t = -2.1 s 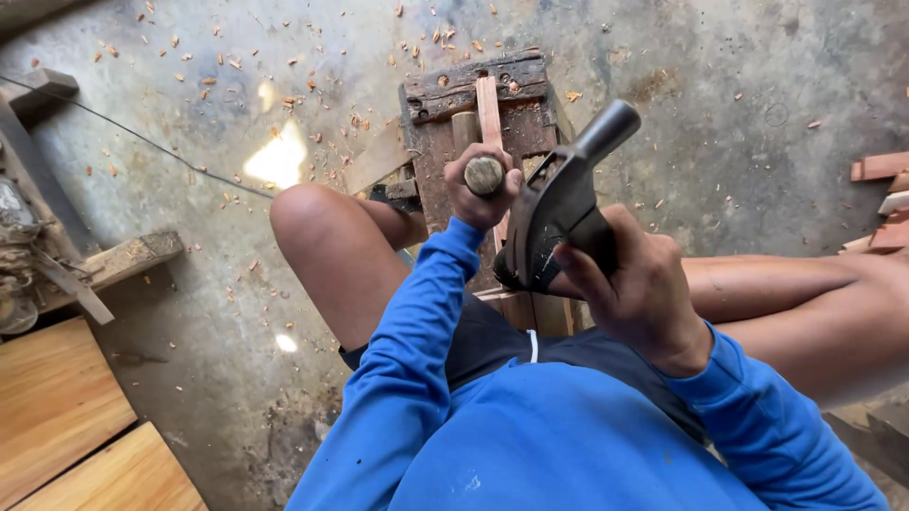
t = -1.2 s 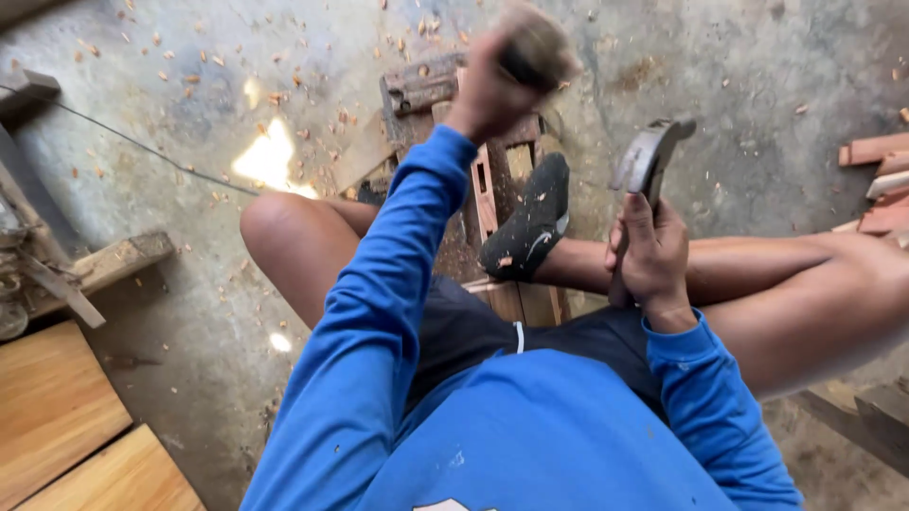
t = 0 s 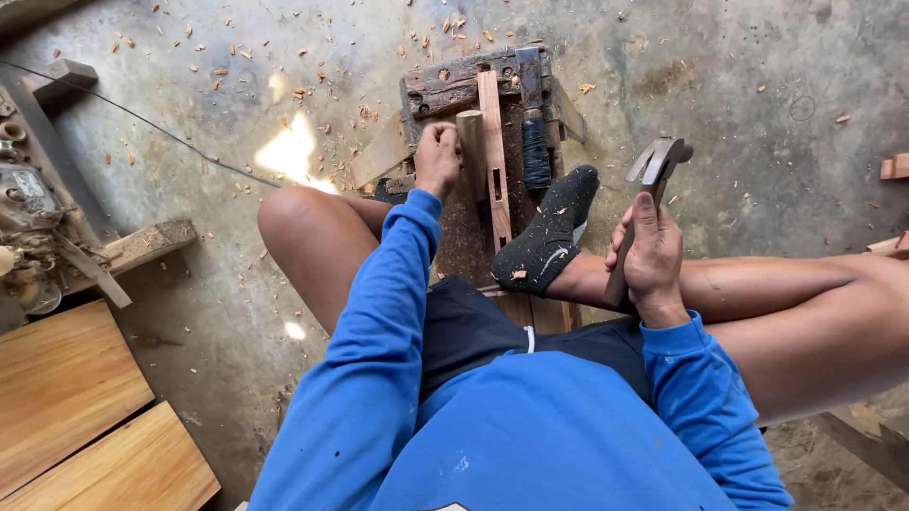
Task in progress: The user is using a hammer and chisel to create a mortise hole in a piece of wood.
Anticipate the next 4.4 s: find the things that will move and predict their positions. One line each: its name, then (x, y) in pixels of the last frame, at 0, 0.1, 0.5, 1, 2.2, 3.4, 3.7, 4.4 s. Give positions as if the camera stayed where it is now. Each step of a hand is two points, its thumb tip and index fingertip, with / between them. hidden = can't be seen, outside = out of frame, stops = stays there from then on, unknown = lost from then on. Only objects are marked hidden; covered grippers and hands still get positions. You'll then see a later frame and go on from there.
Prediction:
claw hammer: (649, 192) (647, 192) (636, 184) (609, 178) (617, 181) (627, 196) (633, 203) (541, 164)
narrow chisel with wooden handle: (472, 153) (466, 141) (405, 81) (460, 120) outside (547, 208) (630, 224) (574, 154)
left hand: (455, 128)/(456, 129) (485, 126)/(454, 126) (482, 85)/(464, 68) (538, 143)/(526, 129) (451, 41)/(447, 38) (503, 81)/(484, 78) (531, 97)/(512, 93) (540, 136)/(527, 127)
right hand: (649, 197)/(626, 220) (647, 198)/(625, 221) (635, 200)/(611, 221) (601, 207)/(589, 210) (604, 197)/(580, 201) (605, 200)/(596, 223) (613, 211)/(606, 224) (544, 199)/(573, 187)

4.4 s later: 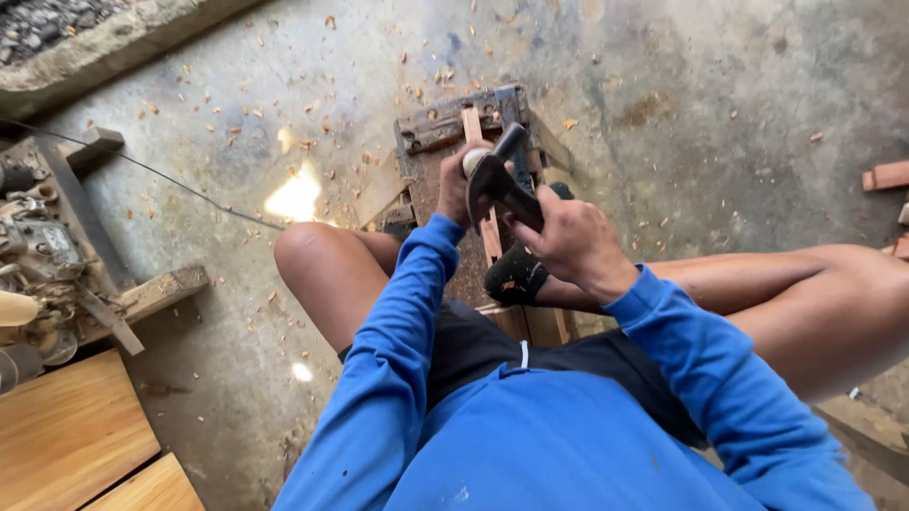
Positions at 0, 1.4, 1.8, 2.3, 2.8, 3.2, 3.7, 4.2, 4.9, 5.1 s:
claw hammer: (508, 187) (571, 188) (568, 112) (498, 74) (558, 160) (588, 187) (584, 184) (582, 190) (595, 219) (593, 223)
narrow chisel with wooden handle: (474, 163) (487, 93) (474, 106) (459, 103) (456, 94) (473, 99) (458, 100) (497, 258) (400, 131) (427, 157)
left hand: (509, 164)/(497, 156) (515, 91)/(501, 81) (500, 107)/(490, 101) (491, 104)/(479, 93) (479, 92)/(470, 95) (505, 97)/(491, 90) (491, 97)/(482, 103) (517, 258)/(512, 251) (419, 105)/(399, 105) (434, 126)/(428, 128)
right hand: (514, 219)/(540, 206) (556, 210)/(556, 224) (538, 158)/(541, 160) (492, 118)/(518, 108) (544, 179)/(554, 195) (574, 204)/(578, 226) (570, 198)/(574, 221) (572, 208)/(570, 226) (586, 234)/(580, 250) (583, 239)/(578, 256)

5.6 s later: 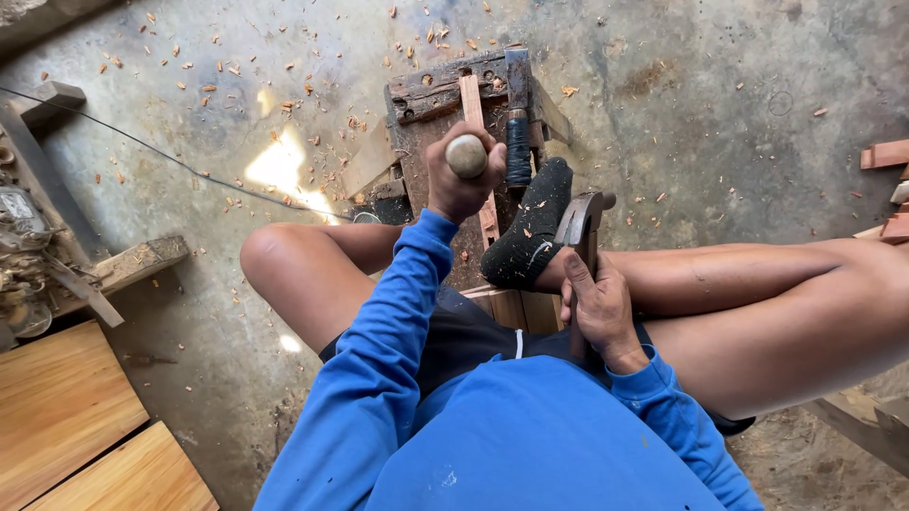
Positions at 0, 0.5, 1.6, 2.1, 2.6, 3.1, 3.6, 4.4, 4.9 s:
claw hammer: (582, 236) (581, 238) (565, 196) (571, 198) (564, 199) (560, 202) (555, 198) (590, 33) (457, 81)
narrow chisel with wooden handle: (466, 158) (481, 82) (468, 181) (475, 198) (471, 189) (470, 190) (476, 199) (464, 93) (449, 101)
left hand: (501, 147)/(490, 145) (497, 57)/(499, 90) (494, 190)/(485, 167) (484, 212)/(496, 178) (484, 199)/(492, 173) (485, 198)/(492, 171) (487, 208)/(496, 180) (490, 101)/(480, 89) (480, 100)/(478, 82)
right hand: (570, 254)/(565, 271) (574, 259)/(565, 275) (553, 210)/(550, 230) (560, 211)/(554, 230) (553, 210)/(549, 228) (550, 213)/(546, 230) (544, 210)/(540, 229) (549, 55)/(547, 104) (462, 118)/(504, 94)

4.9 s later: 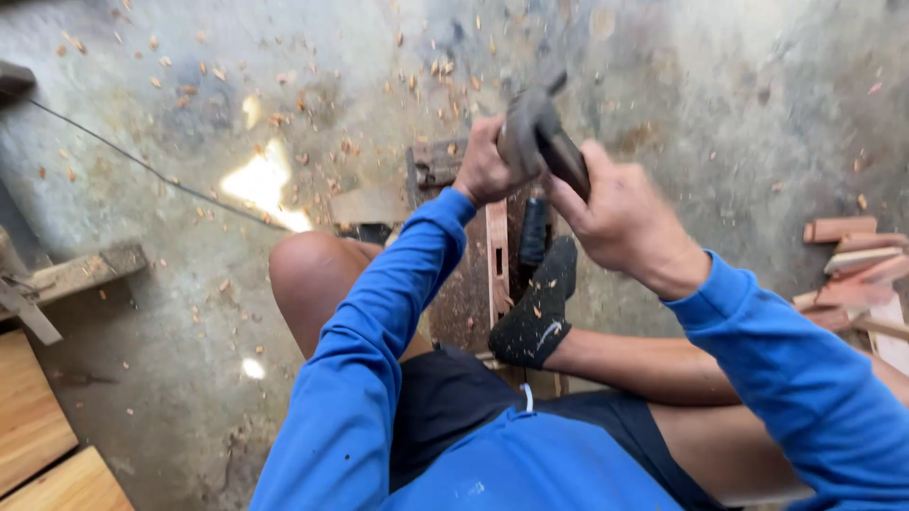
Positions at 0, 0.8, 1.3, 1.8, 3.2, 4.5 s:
claw hammer: (547, 142) (611, 265) (605, 265) (720, 156) (632, 294) (628, 286)
narrow chisel with wooden handle: (507, 142) (496, 120) (497, 112) (505, 110) (523, 162) (533, 171)
left hand: (541, 146)/(540, 127) (536, 140)/(525, 124) (534, 136)/(523, 122) (538, 131)/(530, 118) (558, 177)/(551, 154) (570, 175)/(559, 176)
right hand: (549, 180)/(592, 161) (597, 279)/(593, 292) (593, 277)/(590, 290) (668, 184)/(675, 153) (620, 306)/(611, 314) (614, 301)/(605, 308)

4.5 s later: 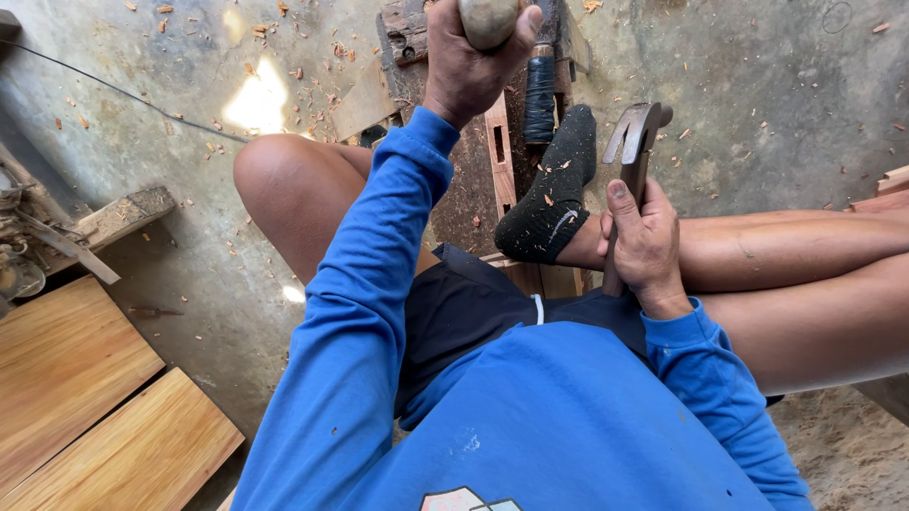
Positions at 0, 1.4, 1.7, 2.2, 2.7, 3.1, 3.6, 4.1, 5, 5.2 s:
claw hammer: (633, 163) (721, 134) (544, 32) (594, 90) (615, 184) (612, 176) (608, 176) (773, 121) (619, 173) (612, 148)
narrow chisel with wooden handle: (489, 21) (496, 25) (501, 65) outside (489, 30) (497, 28) (506, 28) (513, 48) outside outside
left hand: (536, 16)/(524, 23) (538, 29)/(523, 13) (536, 67)/(526, 27) (525, 14)/outside (539, 23)/(521, 7) (546, 29)/(527, 15) (550, 29)/(531, 13) (554, 54)/(537, 28) outside outside
right hand: (616, 183)/(609, 195) (624, 150)/(640, 121) (550, 114)/(601, 86) (571, 172)/(597, 158) (597, 205)/(597, 223) (594, 199)/(594, 215) (590, 200)/(591, 213) (611, 169)/(635, 162) (603, 191)/(599, 207) (595, 169)/(592, 189)

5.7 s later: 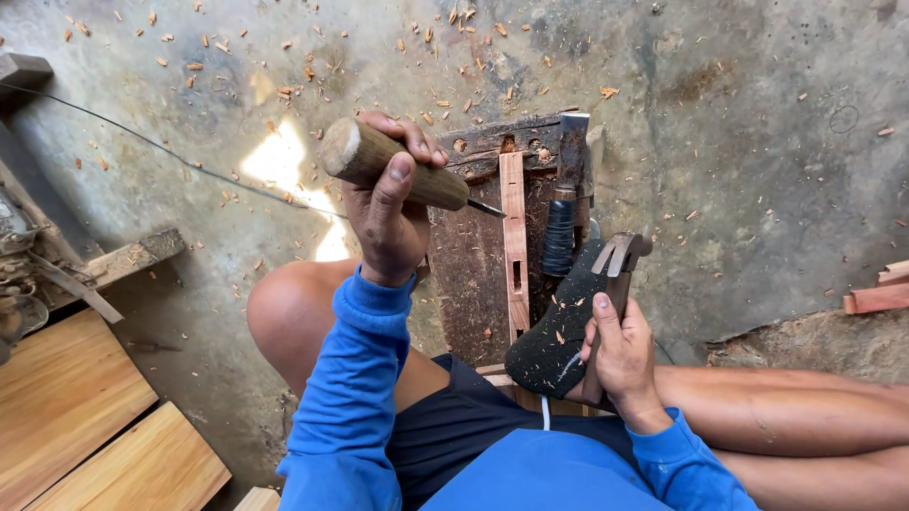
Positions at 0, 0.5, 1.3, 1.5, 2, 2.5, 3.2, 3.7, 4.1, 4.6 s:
claw hammer: (614, 280) (615, 279) (624, 284) (645, 295) (664, 318) (654, 319) (653, 311) (656, 311) (657, 308) (654, 323)
wide chisel with black wrapped handle: (564, 196) (564, 196) (564, 196) (567, 176) (486, 205) (528, 153) (532, 164) (535, 169) (540, 179) (546, 190)
narrow chisel with wooden handle: (405, 172) (472, 174) (481, 261) stops
left hand: (407, 163)/(393, 129) (482, 156)/(454, 143) (546, 231)/(559, 197) (571, 246)/(578, 233) (480, 189)/(474, 113) (579, 159)/(558, 155) (580, 168)/(571, 157) (582, 175)/(594, 164) unknown
right hand: (601, 296)/(593, 309) (602, 290)/(593, 304) (611, 293)/(601, 306) (632, 303)/(614, 314) (661, 318)/(634, 324) (651, 315)/(628, 322) (648, 312)/(626, 318) (650, 312)/(628, 318) (652, 313)/(629, 319) (643, 332)/(629, 332)

